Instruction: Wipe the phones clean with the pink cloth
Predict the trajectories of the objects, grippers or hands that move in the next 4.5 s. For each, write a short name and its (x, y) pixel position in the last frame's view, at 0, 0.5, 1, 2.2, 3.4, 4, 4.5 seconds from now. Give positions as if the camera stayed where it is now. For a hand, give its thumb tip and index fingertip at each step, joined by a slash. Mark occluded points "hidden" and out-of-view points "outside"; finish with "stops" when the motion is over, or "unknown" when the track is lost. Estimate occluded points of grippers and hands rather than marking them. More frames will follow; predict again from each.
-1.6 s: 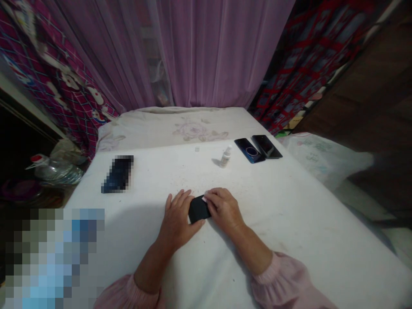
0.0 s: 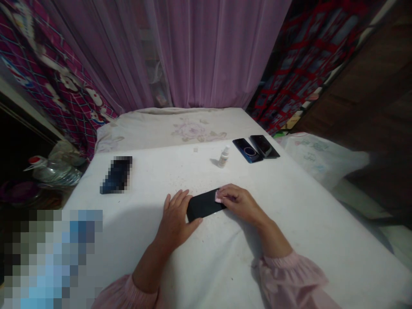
black smartphone: (205, 204) (206, 204) (206, 206) (195, 196) (202, 198) (212, 201) (207, 201)
small pink cloth: (218, 198) (217, 189) (215, 194) (226, 183) (207, 187) (227, 182) (225, 188)
left hand: (197, 217)/(193, 198) (197, 216)/(194, 196) (197, 217)/(195, 197) (195, 207)/(184, 196) (203, 217)/(197, 202) (206, 211)/(209, 183) (198, 211)/(194, 191)
right hand: (219, 198)/(217, 200) (218, 191)/(215, 191) (216, 193)/(211, 195) (227, 184)/(223, 183) (209, 186)/(205, 185) (226, 181)/(224, 183) (226, 188)/(223, 189)

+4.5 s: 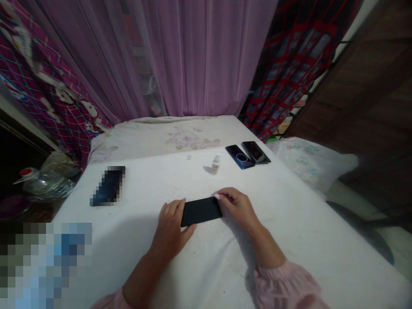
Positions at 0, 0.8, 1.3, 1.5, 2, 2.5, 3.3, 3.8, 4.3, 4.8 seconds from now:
black smartphone: (201, 210) (193, 214) (198, 207) (198, 207) (197, 207) (196, 208) (191, 213) (195, 207) stops
small pink cloth: (218, 196) (191, 205) (216, 191) (211, 195) (208, 190) (203, 195) (189, 204) (192, 208) (202, 205) (218, 202)
right hand: (219, 196)/(216, 197) (192, 204)/(188, 205) (218, 191)/(214, 191) (213, 194)/(210, 194) (211, 191)/(208, 191) (205, 194)/(200, 194) (193, 202)/(188, 202) (196, 206)/(190, 206) (205, 205)/(200, 205) (219, 201)/(215, 201)

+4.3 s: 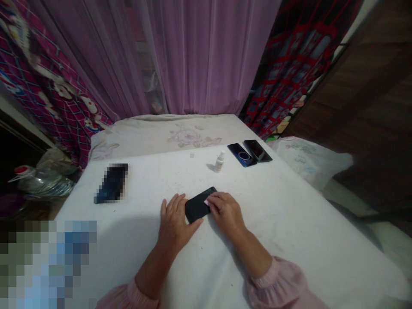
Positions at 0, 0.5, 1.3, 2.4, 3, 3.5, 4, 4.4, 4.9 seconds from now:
small pink cloth: (207, 202) (222, 198) (205, 210) (216, 195) (210, 190) (207, 191) (203, 192) (199, 192) (200, 194)
right hand: (210, 202)/(205, 202) (224, 198)/(220, 198) (209, 210)/(205, 214) (218, 195)/(216, 196) (214, 188)/(209, 188) (209, 191)/(203, 191) (204, 192)/(200, 193) stops

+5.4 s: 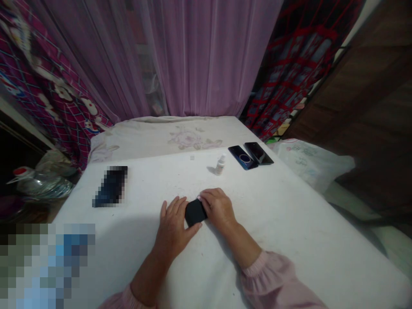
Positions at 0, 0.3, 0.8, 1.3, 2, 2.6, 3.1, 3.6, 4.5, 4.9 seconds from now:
small pink cloth: (199, 197) (209, 193) (206, 198) (207, 203) (217, 198) (218, 201) (216, 202) (212, 203) (211, 208) (218, 205)
right hand: (201, 197)/(198, 198) (210, 193)/(208, 193) (209, 197)/(206, 198) (209, 202)/(206, 203) (219, 197)/(216, 198) (221, 200)/(217, 202) (220, 201)/(216, 203) (216, 203)/(212, 203) (213, 209)/(208, 209) (218, 206)/(213, 207)

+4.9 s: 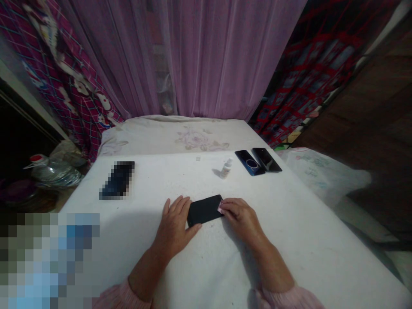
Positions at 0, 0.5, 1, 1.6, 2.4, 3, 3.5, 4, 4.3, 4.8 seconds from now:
small pink cloth: (221, 209) (217, 198) (218, 200) (199, 205) (208, 218) (198, 219) (214, 199) (219, 212) (209, 202) (216, 202)
left hand: (197, 222)/(192, 202) (197, 222)/(193, 202) (193, 223)/(189, 204) (192, 222)/(190, 203) (197, 224)/(191, 204) (198, 224)/(192, 203) (198, 223)/(192, 203) (197, 223)/(192, 202) (197, 222)/(192, 201) (189, 215)/(187, 197)
right hand: (221, 209)/(216, 210) (219, 197)/(215, 197) (219, 199)/(215, 200) (200, 205)/(197, 206) (208, 219)/(205, 222) (198, 220)/(194, 224) (215, 198)/(211, 198) (218, 213)/(215, 216) (210, 202)/(205, 202) (217, 201)/(214, 201)

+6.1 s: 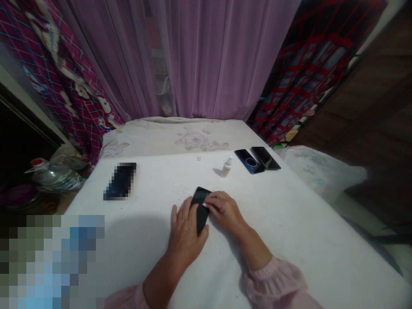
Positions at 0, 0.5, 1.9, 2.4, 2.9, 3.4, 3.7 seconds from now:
small pink cloth: (205, 204) (211, 196) (216, 197) (214, 193) (205, 193) hidden hidden
left hand: (200, 224)/(198, 205) (197, 226)/(200, 201) (197, 221)/(194, 199) (190, 226)/(187, 206) (190, 223)/(188, 203) (186, 214)/(191, 200) (185, 216)/(189, 207)
right hand: (208, 202)/(203, 204) (214, 195)/(209, 195) (218, 196)/(215, 198) (217, 193)/(213, 193) (208, 194)/(203, 193) (219, 193)/(213, 190) (208, 206)/(203, 204)

